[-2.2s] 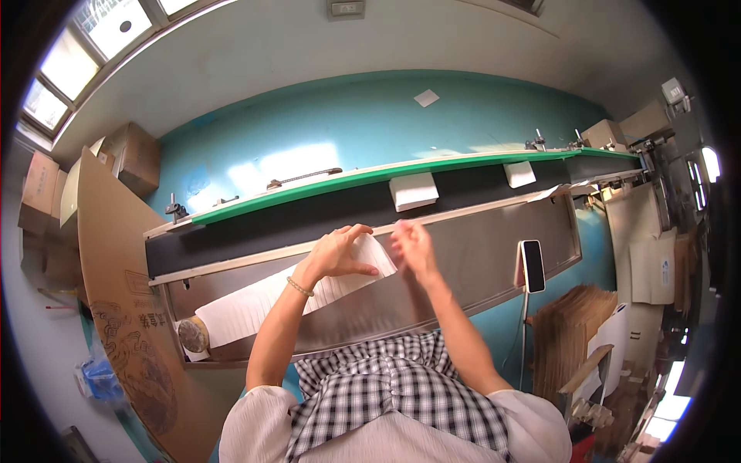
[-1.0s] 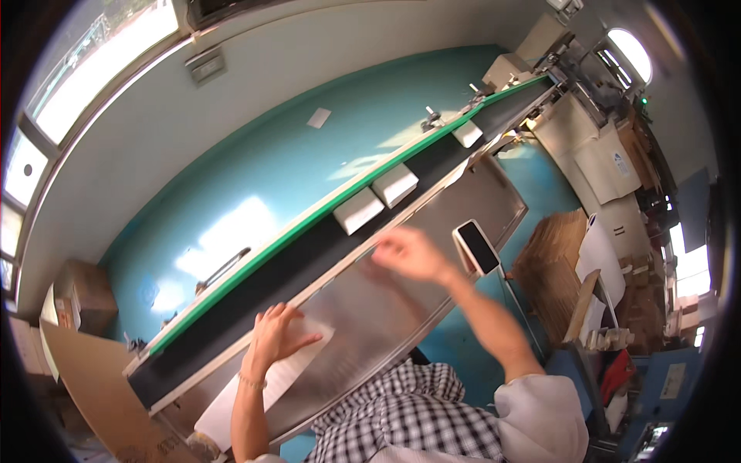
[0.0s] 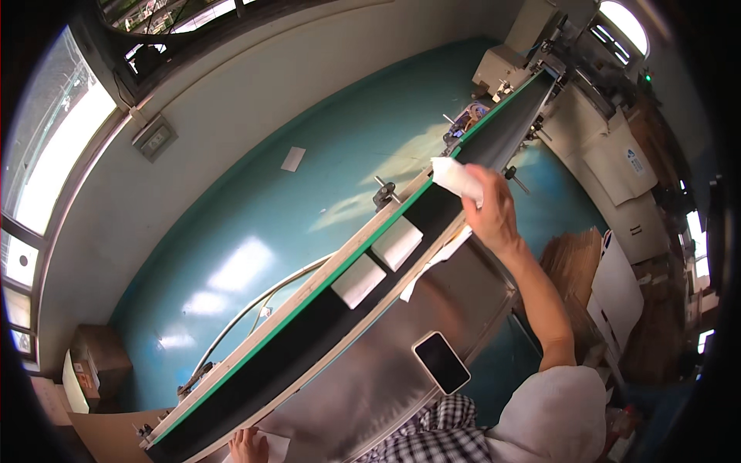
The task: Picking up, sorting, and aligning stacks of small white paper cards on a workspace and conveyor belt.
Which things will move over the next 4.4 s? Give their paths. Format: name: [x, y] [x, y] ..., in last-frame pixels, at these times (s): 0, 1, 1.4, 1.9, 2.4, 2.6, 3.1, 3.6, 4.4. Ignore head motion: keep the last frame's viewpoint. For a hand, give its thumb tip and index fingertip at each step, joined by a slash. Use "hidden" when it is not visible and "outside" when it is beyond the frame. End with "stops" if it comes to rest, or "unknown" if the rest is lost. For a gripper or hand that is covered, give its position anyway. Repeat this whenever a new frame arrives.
long row of white cards: [269, 449] outside outside outside outside stops
small white card stack: [456, 179] [384, 376] stops
left hand: [263, 442]/[257, 433] [283, 449]/[248, 414] [279, 449]/[258, 416] [283, 445]/[263, 414] [281, 450]/[259, 417] [280, 452]/[260, 420] [275, 455]/[252, 422] stops
right hand: [467, 190]/[470, 168] [273, 437]/[277, 418] [269, 431]/[268, 419] [276, 416]/[286, 406] [283, 418]/[286, 412] [280, 389]/[281, 382] [279, 427]/[282, 420] [274, 430]/[282, 424] [277, 417]/[282, 411]

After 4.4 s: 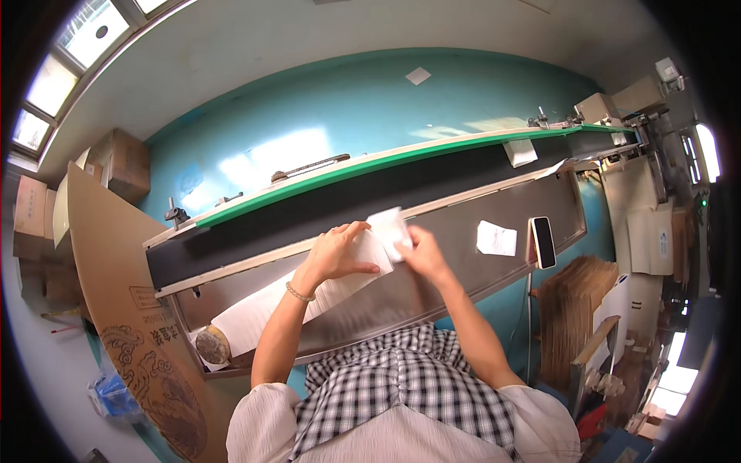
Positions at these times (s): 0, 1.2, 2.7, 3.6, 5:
long row of white cards: [295, 299] [287, 304] [275, 304] [264, 309] [263, 304]
small white card stack: [391, 234] [487, 162] stops
small white card stack: hidden hidden hidden [223, 308] [319, 244]
left hand: [376, 272]/[365, 226] [359, 281]/[348, 235] [335, 289]/[320, 249] [320, 297]/[309, 249] [315, 301]/[299, 250]
right hand: [394, 237]/[395, 235] [369, 236]/[370, 232] [340, 248]/[343, 242] [331, 264]/[329, 267] [316, 268]/[318, 261]

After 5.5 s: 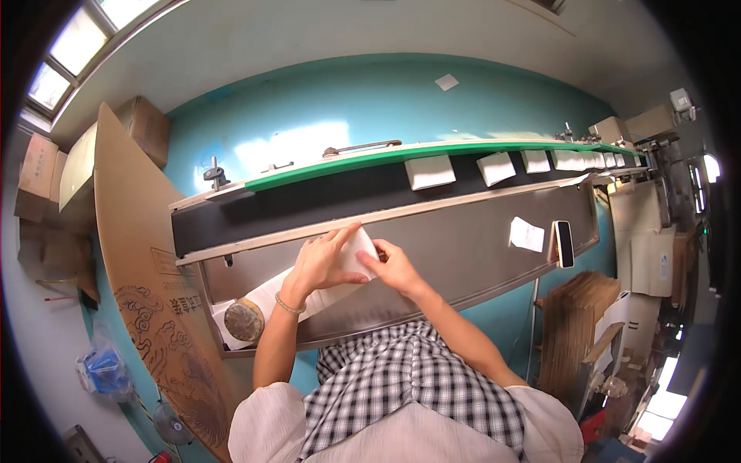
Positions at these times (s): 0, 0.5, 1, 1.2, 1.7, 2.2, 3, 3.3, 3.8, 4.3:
small white card stack: [361, 249] [436, 173] stops
small white card stack: hidden hidden hidden [346, 255] [365, 193] [400, 185] [532, 159] stops
small white card stack: hidden hidden hidden hidden hidden hidden [308, 265] [486, 164] stops
small white card stack: hidden hidden hidden hidden hidden hidden hidden hidden [312, 268] [438, 169]
left hand: [365, 280]/[354, 226] [361, 277]/[347, 231] [355, 279]/[338, 237] [348, 281]/[335, 236] [344, 282]/[329, 240] [345, 285]/[334, 243] [338, 287]/[323, 241] [337, 287]/[321, 245] [333, 292]/[317, 243] [332, 291]/[318, 237]
right hand: [361, 252]/[363, 244] [364, 235]/[363, 230] [372, 214]/[371, 214] [345, 255]/[347, 248] [354, 231]/[356, 232] [409, 197]/[435, 192] [347, 256]/[346, 253] [371, 215]/[367, 218] [339, 260]/[336, 262] [329, 259]/[332, 258]

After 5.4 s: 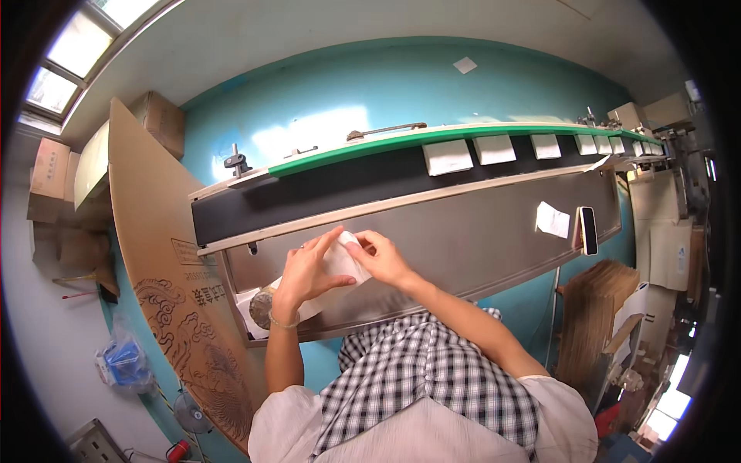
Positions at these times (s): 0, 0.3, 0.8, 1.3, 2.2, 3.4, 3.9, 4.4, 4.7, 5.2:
long row of white cards: [320, 275] [320, 281] [314, 276] [308, 277] [344, 261] [368, 243] [378, 239] [377, 238] [391, 234] [380, 237]
small white card stack: [353, 255] [373, 213] [626, 149] [626, 149] [626, 149] [626, 149] [626, 149] hidden hidden hidden
small white card stack: hidden hidden [336, 257] [638, 155] [638, 155] [638, 155] [638, 155] [638, 155] hidden hidden
small white card stack: hidden hidden hidden hidden [392, 254] [622, 152] stops
small white card stack: hidden hidden hidden hidden hidden hidden [502, 232] [469, 212] [599, 148] [599, 148]
left hand: [353, 282]/[340, 230] [352, 282]/[337, 240] [344, 284]/[327, 238] [330, 298]/[304, 276] [379, 276]/[322, 247] [391, 259]/[349, 225] [410, 249]/[361, 216] [405, 254]/[362, 216] [409, 244]/[376, 211] [409, 250]/[372, 210]
right hand: [348, 248]/[351, 239] [382, 220]/[380, 219] [353, 255]/[352, 250] [331, 259]/[334, 250] [379, 248]/[383, 246] [463, 178]/[465, 179] [405, 227]/[403, 227] [427, 200]/[430, 193] [420, 216]/[420, 213] [432, 204]/[427, 200]

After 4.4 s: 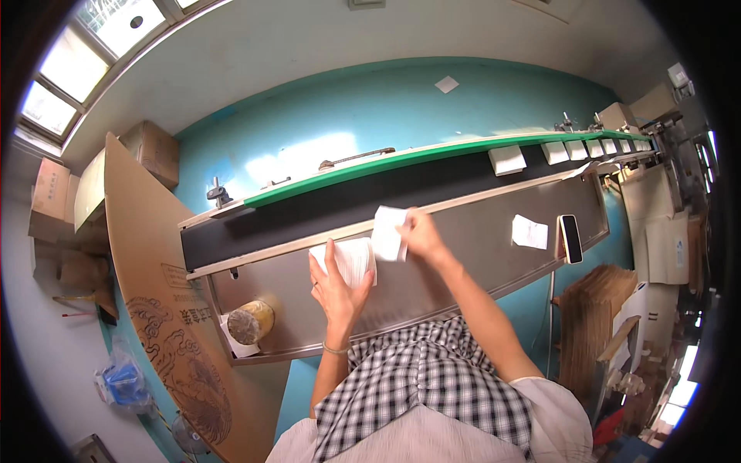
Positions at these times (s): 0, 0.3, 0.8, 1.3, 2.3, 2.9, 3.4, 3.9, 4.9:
long row of white cards: [343, 262] [359, 256] [351, 256] [353, 254] [353, 256] [354, 258] [348, 257] [355, 260] [402, 186]
small white card stack: [389, 233] [529, 148] stops
small white card stack: hidden hidden [397, 220] [525, 150] stops
small white card stack: hidden hidden hidden [380, 242] [505, 152] stops
small white card stack: hidden hidden hidden hidden [377, 256] [530, 153] stops
small white card stack: hidden hidden hidden hidden hidden hidden [379, 247] [503, 165] [503, 165]
small white card stack: hidden hidden hidden hidden hidden hidden hidden [374, 257] [467, 178]
left hand: [372, 275]/[327, 241] [375, 266]/[341, 236] [375, 271]/[336, 235] [380, 272]/[331, 237] [377, 269]/[330, 245] [376, 268]/[341, 247] [371, 269]/[337, 248] [369, 270]/[343, 249] [344, 304]/[334, 290]
right hand: [395, 222]/[399, 215] [387, 239]/[389, 235] [400, 226]/[397, 222] [378, 246]/[371, 248] [379, 247]/[373, 249] [371, 248]/[373, 241] [386, 243]/[383, 242] [371, 260]/[369, 254] [465, 229]/[469, 223]

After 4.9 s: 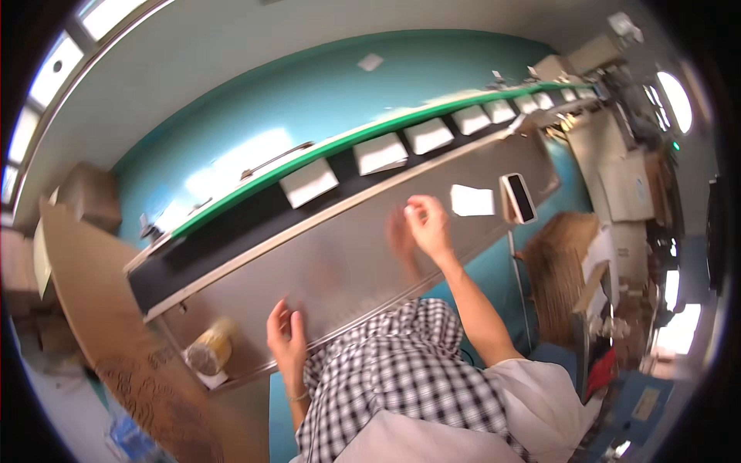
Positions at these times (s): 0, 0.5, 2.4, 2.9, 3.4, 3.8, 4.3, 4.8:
small white card stack: [472, 200] [443, 209] [189, 390] [211, 404] [222, 404] [213, 405] [226, 413] [197, 383]
single white card: hidden hidden hidden hidden hidden hidden [195, 364] [234, 311]
left hand: [299, 312]/[287, 299] [373, 272]/[349, 246] [250, 346]/[241, 317] [251, 377]/[244, 356] [256, 395]/[247, 384] [249, 389]/[241, 382] [253, 396]/[245, 388] [247, 364]/[230, 351]
right hand: [413, 211]/[416, 204] [443, 221]/[452, 211] [271, 361]/[247, 368] [218, 364]/[207, 354] [196, 326]/[194, 324] [194, 332]/[193, 332] [187, 359]/[185, 360] [235, 302]/[237, 296]

